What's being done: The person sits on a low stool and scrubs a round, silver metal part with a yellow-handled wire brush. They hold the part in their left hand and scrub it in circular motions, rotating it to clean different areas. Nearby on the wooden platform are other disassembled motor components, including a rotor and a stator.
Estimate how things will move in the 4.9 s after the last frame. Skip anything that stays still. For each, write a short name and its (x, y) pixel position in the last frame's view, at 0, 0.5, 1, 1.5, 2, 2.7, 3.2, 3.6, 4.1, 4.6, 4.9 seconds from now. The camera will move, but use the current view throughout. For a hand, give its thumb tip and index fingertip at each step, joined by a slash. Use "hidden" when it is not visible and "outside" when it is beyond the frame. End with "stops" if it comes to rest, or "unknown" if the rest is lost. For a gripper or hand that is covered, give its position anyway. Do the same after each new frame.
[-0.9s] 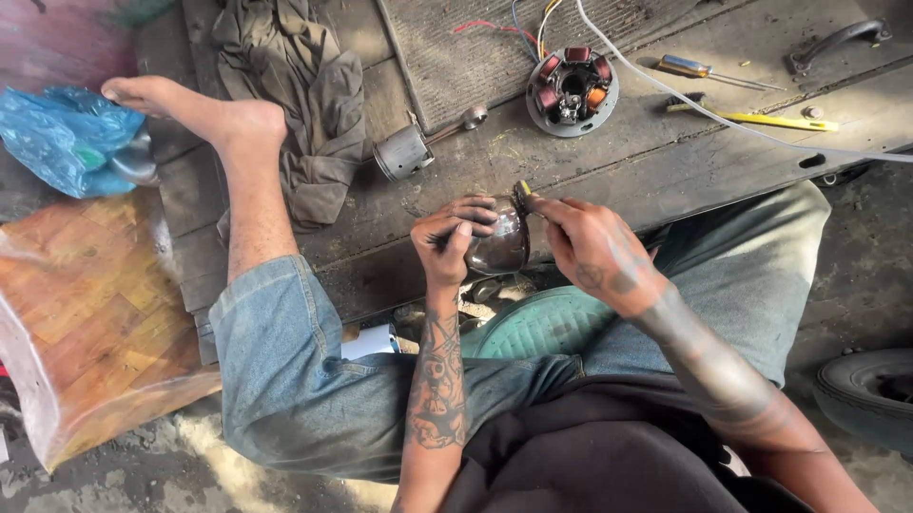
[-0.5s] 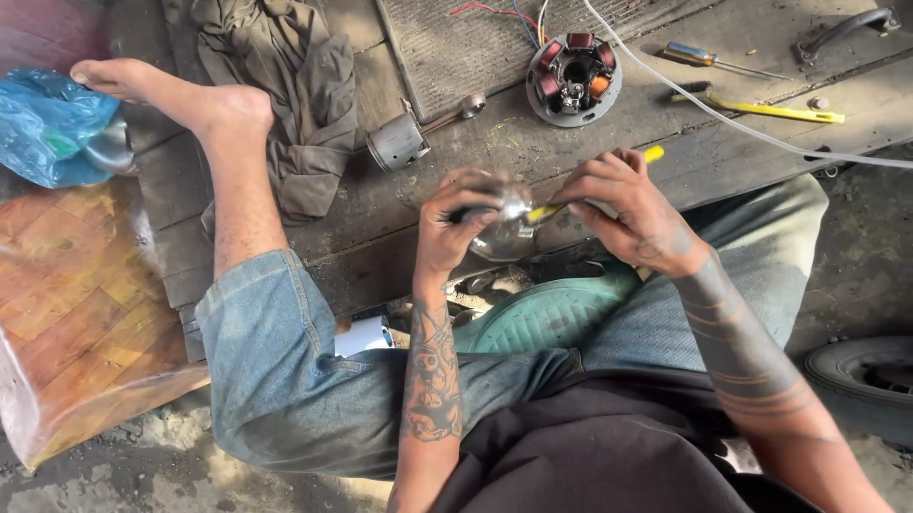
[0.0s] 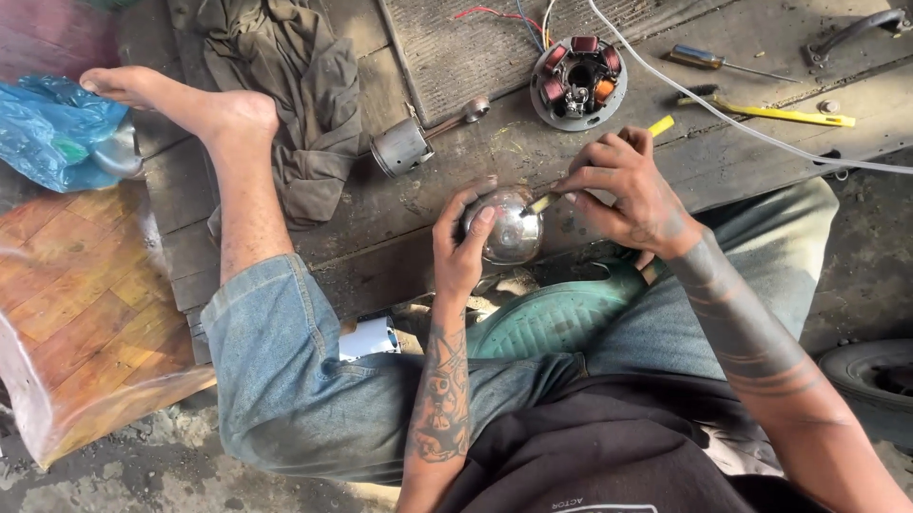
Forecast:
yellow-handled wire brush: (596, 168) (590, 175) (580, 187) (580, 194) (579, 181) (562, 182) (574, 174) (571, 184) (585, 161) (587, 154) (573, 178)
left hand: (491, 210)/(493, 189) (499, 220)/(511, 203) (501, 221)/(514, 206) (494, 223)/(515, 209) (469, 218)/(512, 199) (476, 214)/(516, 200) (475, 215)/(515, 202) (466, 213)/(511, 203) (473, 210)/(513, 203) stops
right hand: (565, 196)/(564, 197) (559, 218)/(552, 217) (548, 230)/(550, 232) (546, 234)/(547, 237) (552, 226)/(545, 225) (545, 225)/(533, 227) (565, 212)/(546, 208) (555, 224)/(538, 222) (564, 204)/(554, 202) (569, 202)/(551, 203) (556, 226)/(533, 234)

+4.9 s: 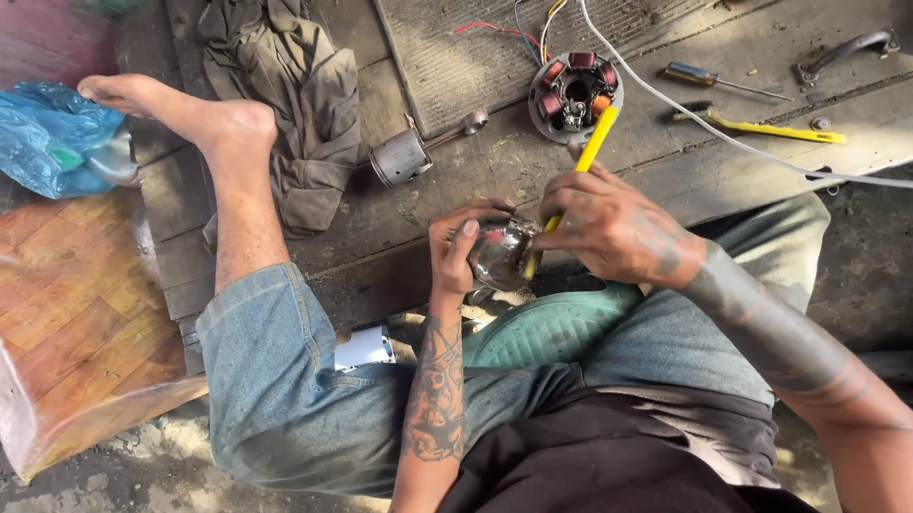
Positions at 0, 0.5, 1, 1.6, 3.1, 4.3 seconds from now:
round silver metal part: (504, 254) (499, 250) (500, 252) (502, 250) (489, 233) (491, 231)
yellow-handled wire brush: (571, 192) (571, 182) (580, 172) (581, 163) (563, 285) (545, 287)
left hand: (473, 215)/(508, 211) (470, 209)/(506, 206) (474, 214)/(506, 212) (472, 214)/(504, 212) (481, 214)/(497, 202) (501, 202)/(512, 204)
right hand: (553, 239)/(531, 247) (566, 223)/(537, 232) (567, 214)/(547, 223) (562, 205)/(550, 208) (563, 274)/(557, 233) (547, 261)/(546, 227)

